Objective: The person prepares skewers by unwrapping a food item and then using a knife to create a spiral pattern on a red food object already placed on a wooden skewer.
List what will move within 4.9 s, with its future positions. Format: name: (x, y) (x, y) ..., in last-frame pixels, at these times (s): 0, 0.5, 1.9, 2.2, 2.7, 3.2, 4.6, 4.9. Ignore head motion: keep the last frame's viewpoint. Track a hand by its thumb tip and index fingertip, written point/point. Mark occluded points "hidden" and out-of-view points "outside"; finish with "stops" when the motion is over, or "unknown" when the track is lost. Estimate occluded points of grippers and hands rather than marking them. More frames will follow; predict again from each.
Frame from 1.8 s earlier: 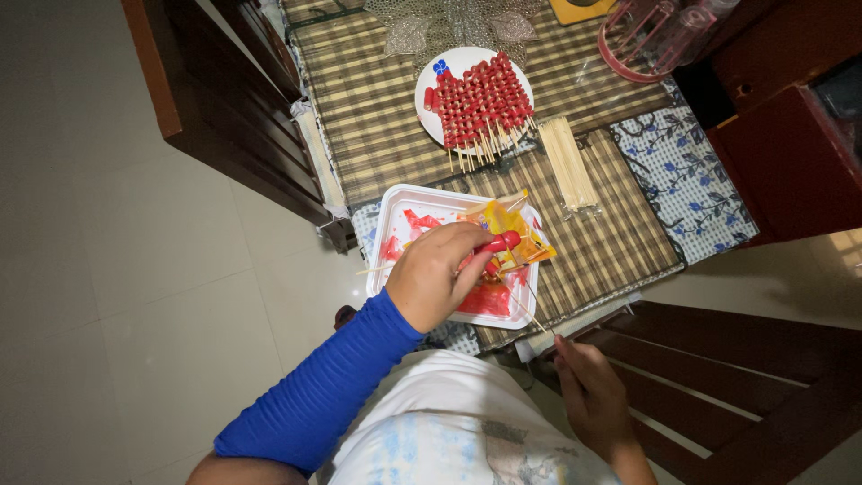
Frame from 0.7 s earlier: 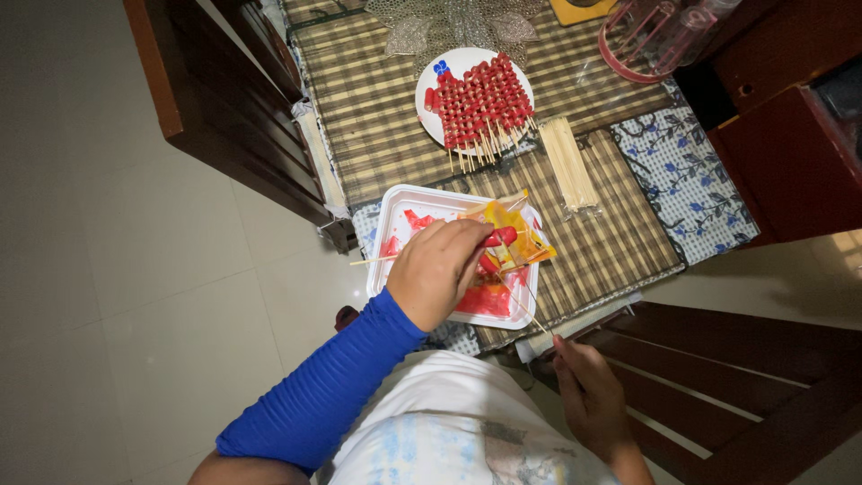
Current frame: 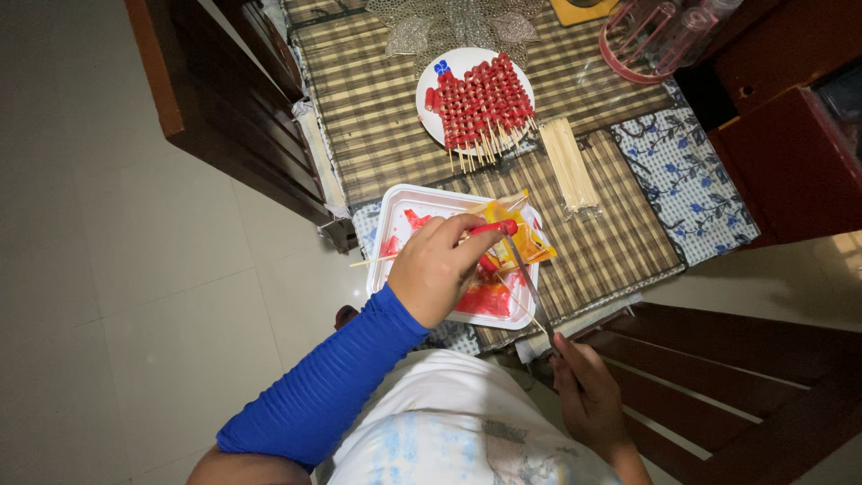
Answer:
red hot dog on a wooden skewer: (492, 229) (497, 231) (501, 241) stops
left hand: (470, 260)/(498, 232) (478, 258)/(499, 232) (491, 252)/(494, 232) (493, 258)/(496, 240) (494, 259)/(489, 244) (488, 260)/(492, 238) stops

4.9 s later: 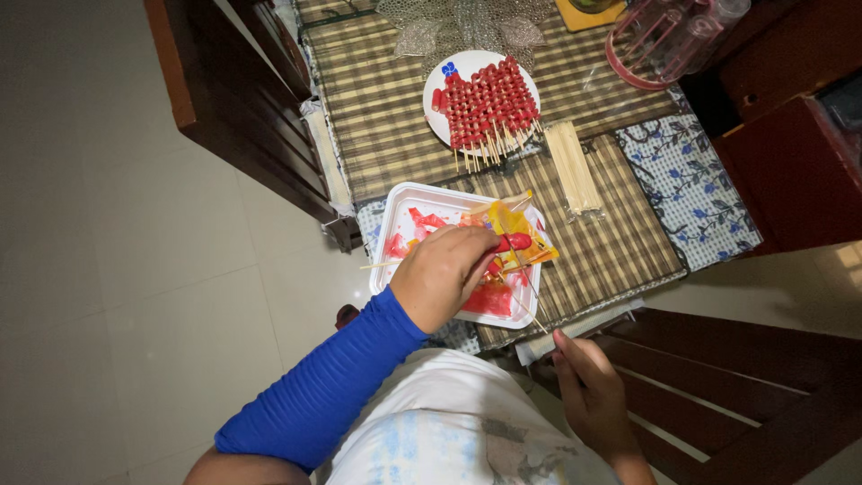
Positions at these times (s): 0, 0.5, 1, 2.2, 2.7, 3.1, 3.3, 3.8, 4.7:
red hot dog on a wooden skewer: (505, 242) (498, 248) (483, 248) (459, 232) (461, 233) (456, 231) (457, 231) (454, 230) (479, 255)
large kitchen knife with black handle: (540, 304) (535, 308) (523, 309) (503, 298) (505, 299) (501, 299) (500, 299) (531, 280) (578, 180)
left hand: (493, 260)/(494, 241) (486, 262)/(486, 245) (470, 260)/(473, 243) (436, 256)/(446, 238) (451, 251)/(444, 234) (442, 249)/(436, 235) (439, 252)/(436, 237) (439, 247)/(434, 233) (457, 270)/(457, 240)
right hand: (555, 360)/(555, 333) (554, 362)/(552, 335) (540, 363)/(536, 335) (513, 355)/(513, 325) (517, 356)/(516, 329) (513, 359)/(512, 332) (509, 358)/(508, 331) (527, 339)/(546, 304) (525, 238)/(524, 242)

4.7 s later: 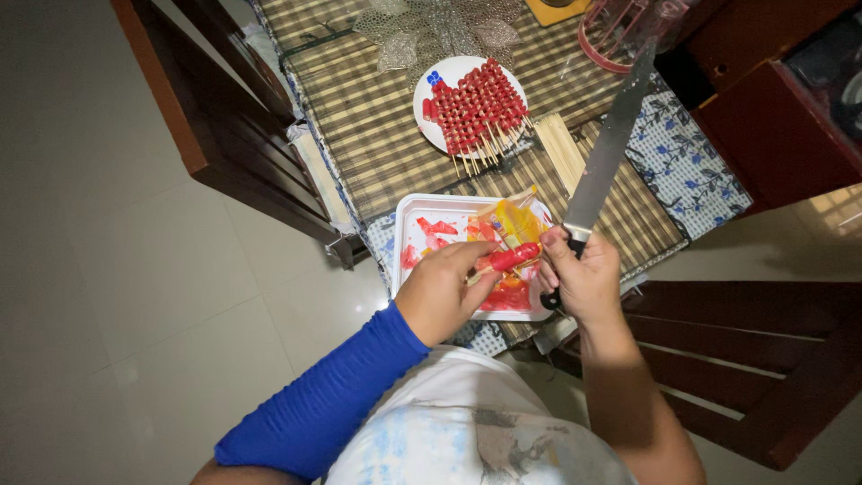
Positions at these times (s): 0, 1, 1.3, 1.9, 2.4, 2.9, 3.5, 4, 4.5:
red hot dog on a wooden skewer: (512, 257) (485, 225) (484, 229) (489, 240) (495, 239) stops
large kitchen knife with black handle: (598, 175) (540, 290) stops
left hand: (495, 275)/(491, 246) (462, 240)/(465, 238) (459, 242)/(466, 244) (469, 255)/(468, 248) (474, 251)/(475, 239) (482, 260)/(476, 247) stops
right hand: (552, 236)/(551, 240) (566, 334)/(566, 313) (565, 333)/(564, 311) (566, 340)/(565, 317) (565, 342)/(568, 321) (565, 344)/(568, 322) (560, 342)/(561, 319) stops

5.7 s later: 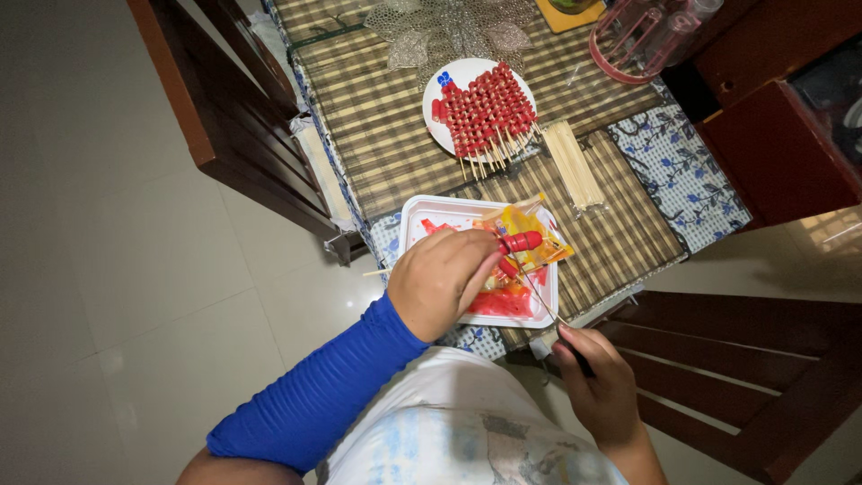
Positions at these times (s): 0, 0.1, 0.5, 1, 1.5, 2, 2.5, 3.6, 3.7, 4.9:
red hot dog on a wooden skewer: (513, 244) (512, 244) (516, 246) (516, 246) (515, 245) (518, 246) (511, 249) (509, 237) (501, 228) (506, 240)
large kitchen knife with black handle: (543, 300) (543, 300) (542, 300) (541, 298) (540, 298) (540, 300) (557, 290) (559, 269) (543, 286) (539, 298)
left hand: (495, 259)/(492, 246) (495, 254)/(490, 237) (498, 269)/(496, 252) (496, 270)/(495, 252) (493, 268)/(498, 248) (498, 267)/(494, 255) (491, 272)/(487, 261) (479, 253)/(484, 252) (474, 241)/(477, 241) (482, 259)/(476, 244)
right hand: (558, 351)/(563, 329) (557, 352)/(563, 330) (555, 348)/(560, 326) (555, 346)/(559, 323) (553, 344)/(556, 323) (551, 346)/(557, 323) (556, 341)/(567, 315) (573, 304)/(575, 285) (567, 329)/(570, 309) (565, 350)/(566, 326)

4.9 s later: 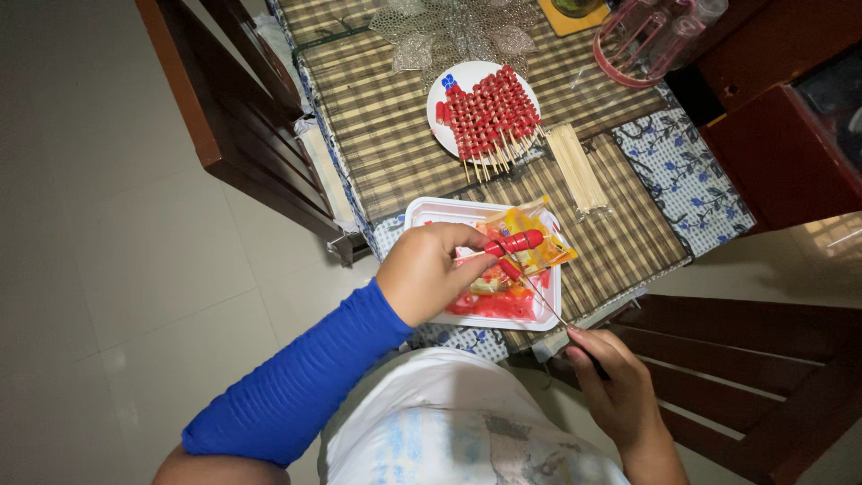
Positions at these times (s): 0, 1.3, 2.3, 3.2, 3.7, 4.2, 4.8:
red hot dog on a wooden skewer: (513, 244) (523, 240) (531, 243) (542, 264) (532, 252) (515, 222) (520, 228)
large kitchen knife with black handle: (545, 302) (546, 302) (545, 302) (636, 207) (609, 207) (553, 294) (556, 299)
left hand: (489, 263)/(483, 247) (500, 263)/(497, 250) (506, 265)/(505, 249) (518, 287)/(513, 275) (505, 275)/(508, 270) (490, 248)/(489, 248) (492, 244)/(492, 234)
right hand: (571, 353)/(572, 330) (563, 353)/(566, 330) (558, 350)/(563, 327) (588, 257)/(578, 263) (589, 264)/(592, 245) (575, 345)/(580, 320) (576, 347)/(581, 322)

